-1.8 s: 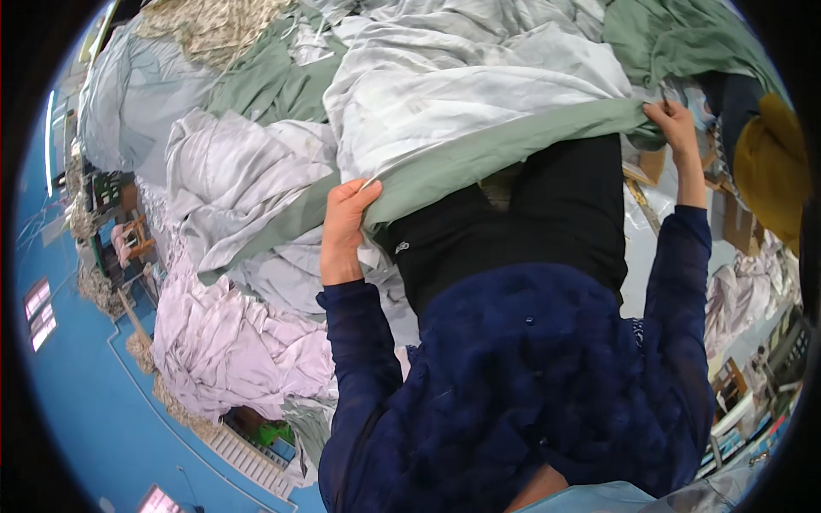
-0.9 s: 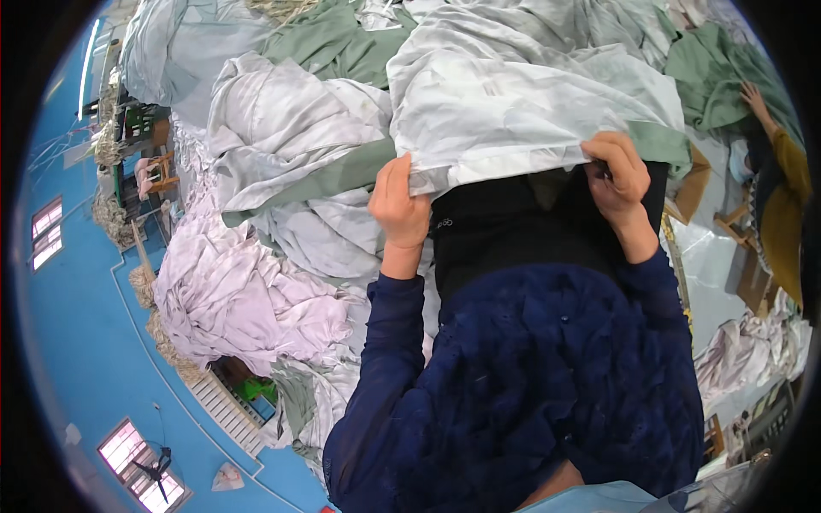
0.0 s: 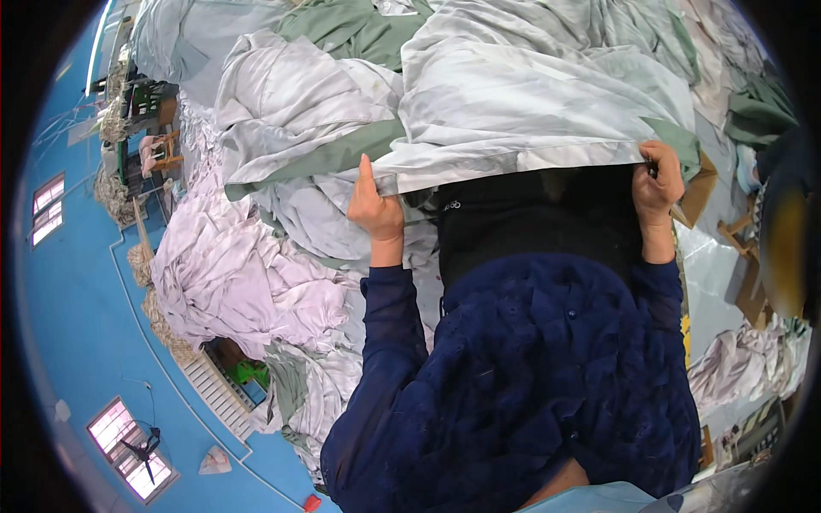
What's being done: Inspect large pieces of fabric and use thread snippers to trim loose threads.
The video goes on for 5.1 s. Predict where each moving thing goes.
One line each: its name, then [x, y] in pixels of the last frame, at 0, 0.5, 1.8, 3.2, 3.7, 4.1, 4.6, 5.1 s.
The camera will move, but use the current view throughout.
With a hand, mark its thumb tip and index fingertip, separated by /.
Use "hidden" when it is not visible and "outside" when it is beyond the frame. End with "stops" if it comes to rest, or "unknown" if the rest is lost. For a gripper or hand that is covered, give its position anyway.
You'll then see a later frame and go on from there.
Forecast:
white patterned fabric with green border: [520, 105] [511, 92] [503, 94] [508, 101] [517, 101] [552, 84] stops
black thread snippers: [652, 168] [591, 142] [551, 148] [559, 170] [638, 112] [734, 187] [718, 170] [701, 154]
left hand: [390, 171]/[363, 154] [383, 177]/[374, 153] [411, 177]/[413, 146] [526, 163]/[524, 157] [531, 166]/[528, 155] [513, 174]/[522, 142] [506, 165]/[514, 142] [501, 155]/[510, 144]
right hand: [649, 159]/[646, 147] [596, 149]/[586, 124] [555, 147]/[560, 141] [557, 178]/[560, 175] [617, 112]/[610, 120] [723, 182]/[722, 177] [724, 180]/[726, 174] [691, 149]/[690, 159]

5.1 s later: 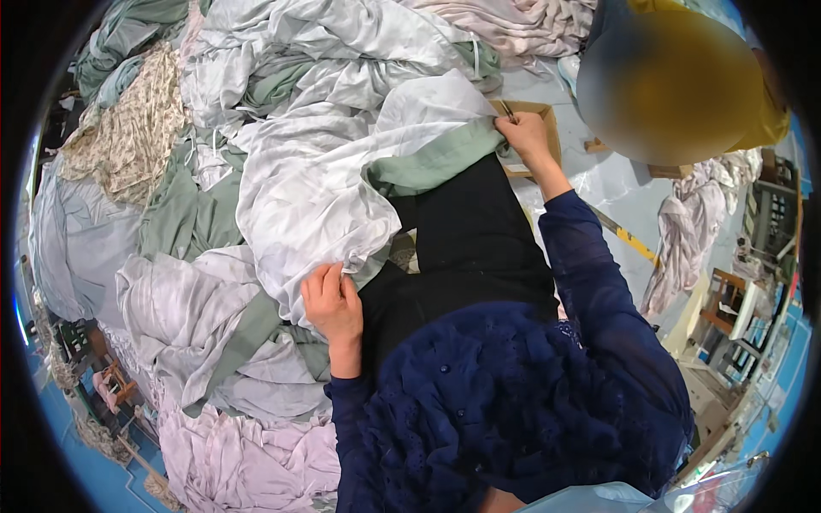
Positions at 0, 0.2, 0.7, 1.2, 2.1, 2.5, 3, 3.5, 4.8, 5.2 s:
white patterned fabric with green border: [336, 186] [331, 190] [311, 218] [309, 229] [320, 205] [328, 191] [308, 228] [308, 241] [316, 237] [318, 238]
black thread snippers: [509, 114] [545, 109] [414, 233] [390, 235] [373, 277] [381, 262] [392, 243] [387, 247] [391, 240] [388, 252]
left hand: [339, 279]/[339, 266] [337, 282]/[336, 269] [341, 281]/[335, 272] [331, 313]/[331, 306] [345, 299]/[352, 286] [322, 289]/[328, 288] [303, 288]/[330, 270] [316, 290]/[335, 273] [283, 341]/[289, 335] [283, 341]/[291, 336]
right hand: [497, 121]/[504, 128] [531, 112]/[535, 118] [402, 241]/[380, 215] [398, 227]/[381, 227] [383, 263]/[385, 260] [385, 265]/[383, 262] [398, 234]/[377, 233] [385, 247]/[370, 240] [400, 237]/[378, 235] [390, 252]/[371, 242]

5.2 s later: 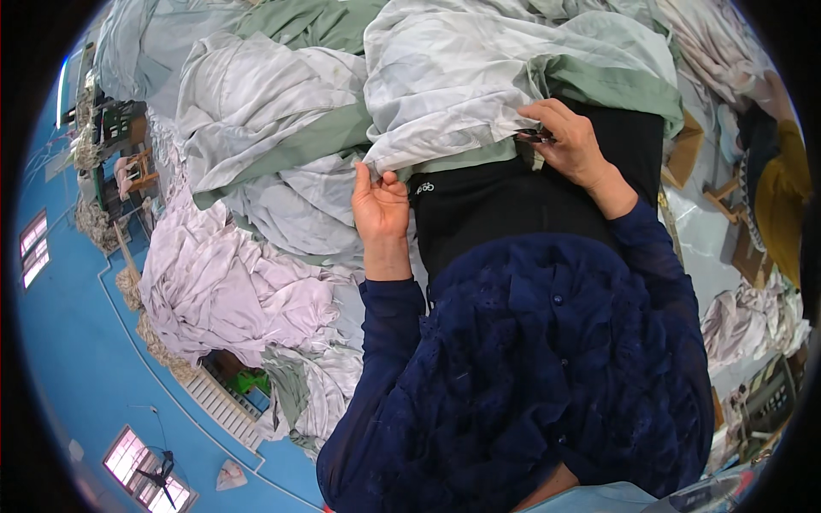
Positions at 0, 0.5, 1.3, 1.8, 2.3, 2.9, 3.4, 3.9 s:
white patterned fabric with green border: [468, 77] [469, 78] [457, 69] [462, 70] [470, 63] [468, 51] stops
black thread snippers: [534, 135] [526, 139] [504, 130] [581, 66] [604, 59] [542, 104] [487, 106] [522, 64]
left hand: [354, 163]/[367, 162] [350, 168]/[364, 164] [455, 147]/[481, 171] [446, 172]/[430, 163] [447, 160]/[424, 138] [475, 133]/[457, 106] [468, 129]/[458, 106] [477, 133]/[460, 108]
right hand: [533, 138]/[526, 114] [534, 143]/[521, 128] [486, 146]/[472, 117] [552, 70]/[550, 63] [580, 56]/[581, 53] [518, 94]/[514, 80] [470, 120]/[484, 114] [496, 78]/[498, 86]

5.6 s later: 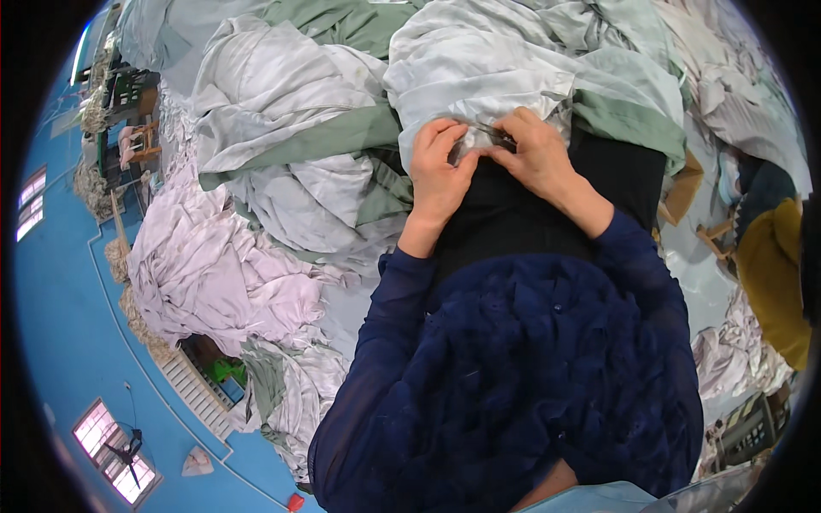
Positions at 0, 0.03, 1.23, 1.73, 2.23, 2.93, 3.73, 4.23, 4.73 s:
white patterned fabric with green border: [494, 74] [493, 74] [488, 78] [489, 85] [489, 85] [493, 80] [492, 82] [489, 89] [485, 90]
black thread snippers: [503, 139] [502, 138] [725, 213] [542, 160] [529, 143] [534, 127] [495, 138] [511, 130] [486, 154]
left hand: [474, 154]/[463, 132] [475, 153]/[464, 132] [475, 159]/[466, 130] [464, 178]/[449, 154] [467, 165]/[460, 150] [483, 135]/[482, 135] [475, 140]/[471, 145] [404, 193]/[400, 196] [467, 177]/[451, 173]
right hand: [493, 147]/[499, 126] [494, 145]/[500, 127] [715, 202]/[715, 200] [530, 164]/[530, 141] [510, 148]/[519, 148] [520, 131]/[519, 126] [507, 148]/[502, 130] [516, 139]/[514, 120] [493, 164]/[486, 140]

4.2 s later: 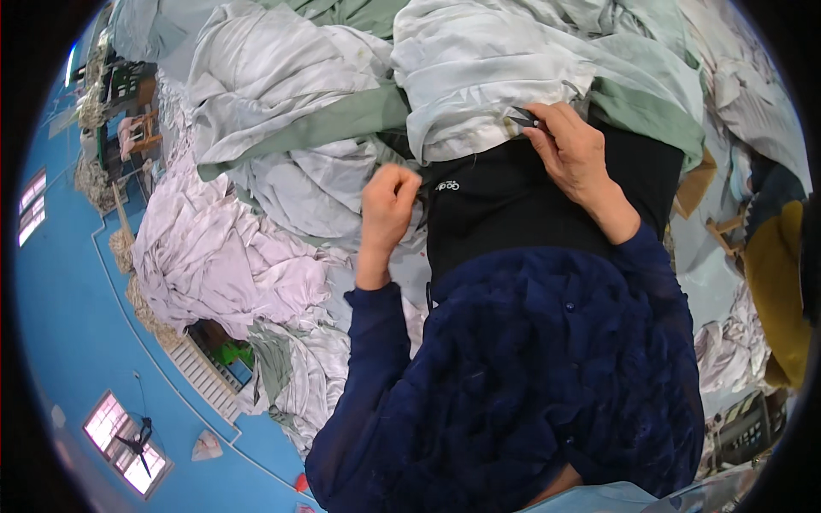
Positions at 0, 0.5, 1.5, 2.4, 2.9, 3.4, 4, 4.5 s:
white patterned fabric with green border: [503, 74] [499, 75] [497, 79] [500, 74] [510, 50] [526, 70] [508, 76] [505, 67]
black thread snippers: [526, 118] [499, 143] [479, 155] [523, 116] [558, 108] [642, 107] [587, 104] [585, 134]
left hand: [412, 181]/[408, 184] [478, 165]/[462, 161] [464, 160]/[462, 163] [436, 186]/[421, 166] [464, 133]/[453, 122] [415, 143]/[419, 147] [464, 144]/[458, 139] [477, 115]/[481, 117]
right hand: [531, 128]/[529, 108] [506, 153]/[499, 128] [493, 165]/[491, 151] [538, 131]/[516, 101] [560, 112]/[552, 94] [621, 115]/[617, 106] [572, 105]/[578, 106] [571, 124]/[572, 117]

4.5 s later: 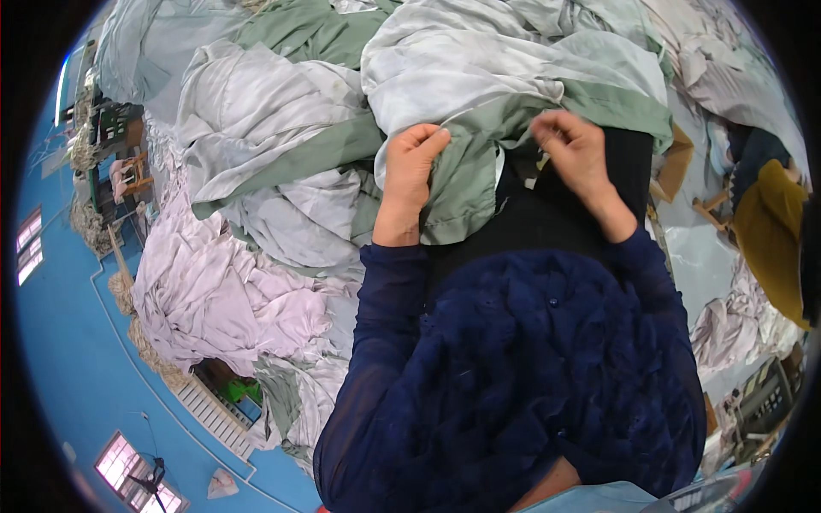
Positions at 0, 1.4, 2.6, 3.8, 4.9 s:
black thread snippers: [552, 136] hidden [599, 92] [501, 139] [517, 145]
left hand: [447, 132]/[452, 134] [427, 127]/[432, 125] [421, 139]/[425, 137] [451, 149]/[461, 147] [475, 156]/[477, 153]
right hand: [537, 129]/[538, 121] [687, 147]/[696, 130] [581, 97]/[578, 107] [480, 155]/[479, 143] [501, 151]/[508, 147]

